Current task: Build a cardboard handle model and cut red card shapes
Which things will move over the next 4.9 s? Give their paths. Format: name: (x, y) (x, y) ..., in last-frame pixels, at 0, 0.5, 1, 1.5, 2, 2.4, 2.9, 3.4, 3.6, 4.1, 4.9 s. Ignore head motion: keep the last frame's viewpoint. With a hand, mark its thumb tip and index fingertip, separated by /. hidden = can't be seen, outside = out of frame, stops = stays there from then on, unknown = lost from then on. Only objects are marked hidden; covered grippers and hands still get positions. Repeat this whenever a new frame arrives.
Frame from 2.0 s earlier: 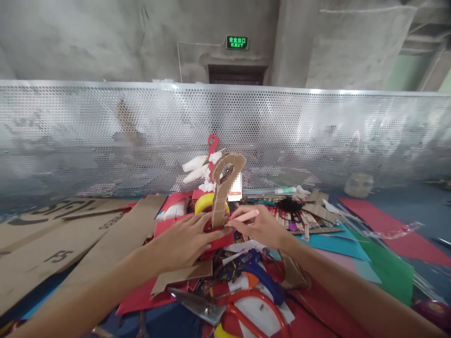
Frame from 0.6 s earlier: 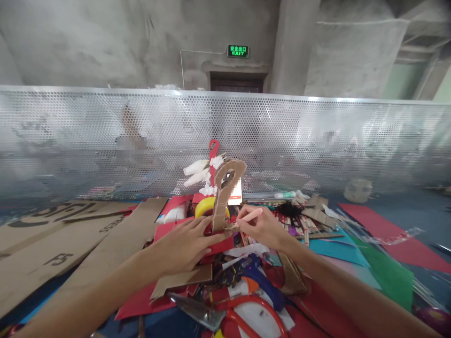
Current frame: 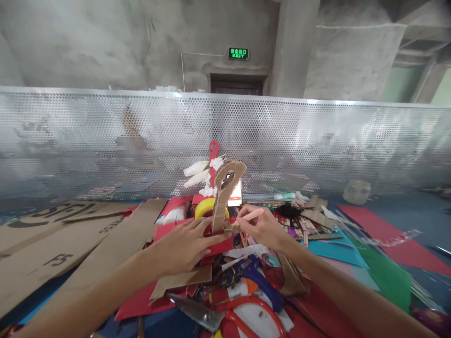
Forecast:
pink pen: (250, 216) (257, 217) (268, 222) (258, 280) outside outside outside outside outside outside outside
small brown cardboard piece: (233, 228) (235, 225) (240, 235) (218, 269) (205, 313) (200, 323) (196, 321) (195, 320) (196, 319) (197, 322) (185, 287)
red box model with looped cardboard handle: (218, 230) (214, 225) (207, 228) (206, 229) stops
left hand: (207, 249)/(232, 235) (207, 246)/(221, 230) (201, 248)/(213, 220) (195, 237)/(205, 229) (202, 330)/(210, 299) (198, 331)/(206, 305) (196, 333)/(208, 308) (198, 336)/(207, 310) outside/(207, 311) (195, 337)/(205, 311) (180, 292)/(187, 262)
right hand: (239, 219)/(239, 225) (243, 227)/(243, 224) (250, 235)/(251, 231) (231, 273)/(236, 265) (212, 313)/(218, 303) (215, 329)/(208, 325) (212, 337)/outside outside outside (214, 337)/outside (206, 324)/(204, 304)

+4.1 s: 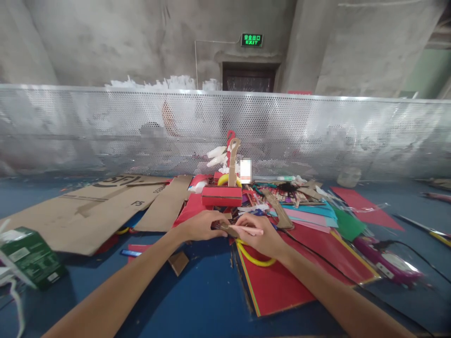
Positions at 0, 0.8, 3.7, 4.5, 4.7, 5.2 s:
pink pen: (248, 230) (201, 252) stops
scissors with red and yellow handles: (245, 251) (245, 251) hidden (243, 220) stops
small brown cardboard piece: (228, 227) (220, 211) (218, 194) (218, 196) (220, 196) (216, 196)
left hand: (226, 235)/(230, 228) (219, 211)/(220, 201) (219, 195)/(217, 204) (220, 196)/(217, 207) (221, 196)/(219, 205) (217, 194)/(213, 205)
right hand: (238, 228)/(237, 230) (234, 223)/(231, 218) unknown

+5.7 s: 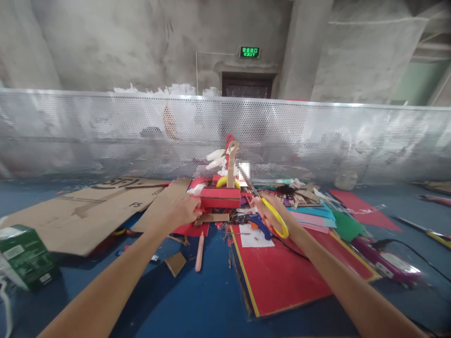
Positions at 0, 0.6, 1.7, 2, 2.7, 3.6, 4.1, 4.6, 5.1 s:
scissors with red and yellow handles: (261, 199) (259, 200) (254, 204) (253, 204) (251, 203) (250, 203) (238, 240) (241, 247) (241, 247)
small brown cardboard piece: hidden hidden (242, 209) (240, 212) (240, 208) (233, 198) (221, 189) (235, 202) (238, 179)
left hand: (203, 214)/(200, 211) (234, 213)/(237, 217) (234, 209)/(242, 212) (236, 213)/(241, 211) (245, 212)/(239, 208) (232, 198)/(229, 202) (219, 192)/(219, 195) (236, 203)/(234, 208) (241, 181)/(239, 184)
right hand: (254, 198)/(254, 207) (254, 200)/(261, 209) (246, 209)/(246, 205) (242, 214)/(245, 205) (241, 211)/(246, 203) (241, 209)/(244, 204) (239, 241)/(235, 236) (241, 234)/(239, 226) (237, 182)/(238, 180)

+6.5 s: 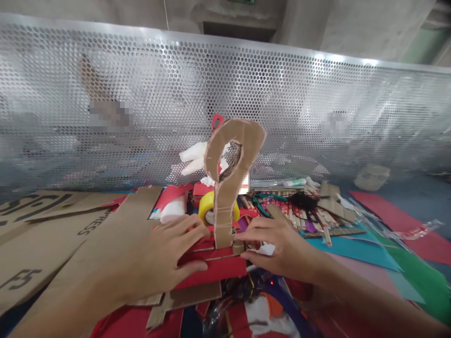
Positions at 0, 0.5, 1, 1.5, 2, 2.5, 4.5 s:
small brown cardboard piece: (238, 247) (239, 246) (240, 245) (239, 245) (238, 243) (238, 244) (205, 233)
red box model with looped cardboard handle: (218, 247) (221, 247) (220, 247) (219, 248) (219, 249) (219, 250) (213, 226)
right hand: (243, 256)/(232, 244) (244, 256)/(233, 242) (246, 254)/(239, 244) (241, 254)/(238, 243) (240, 239)/(241, 240) (240, 237)/(238, 240) unknown

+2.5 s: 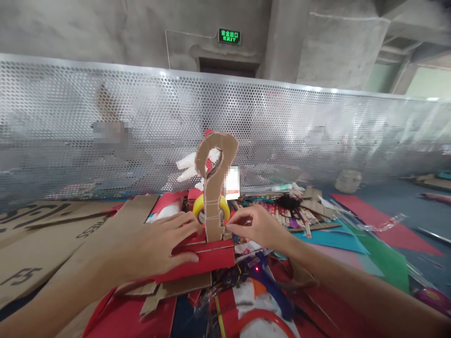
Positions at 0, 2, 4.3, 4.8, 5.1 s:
scissors with red and yellow handles: (247, 326) hidden hidden (227, 238) (227, 240)
small brown cardboard piece: (227, 234) (197, 224) (184, 206) stops
red box model with looped cardboard handle: (210, 242) (206, 221) stops
left hand: (195, 255)/(206, 231) (193, 223)/(191, 234) (184, 202)/(181, 220) (188, 204)/(181, 222) (186, 204)/(181, 223)

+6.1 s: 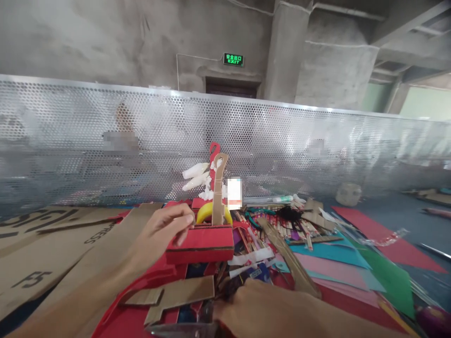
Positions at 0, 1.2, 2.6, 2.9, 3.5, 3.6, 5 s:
small brown cardboard piece: hidden (223, 254) (230, 247) (230, 248) (230, 249) (230, 250) (229, 244)
red box model with looped cardboard handle: (210, 229) (210, 229) (212, 254) (212, 254) (212, 254) (212, 254) (212, 248)
left hand: (194, 214)/(186, 233) (206, 256)/(215, 261) (201, 273)/(211, 238) (201, 274)/(210, 240) (200, 276)/(211, 241) (200, 275)/(211, 241) (201, 266)/(208, 236)
right hand: outside (227, 253)/(225, 254) (231, 248)/(235, 248) (232, 248)/(234, 252) (237, 250)/(230, 253) (238, 252)/(228, 252) (239, 247)/(230, 247)

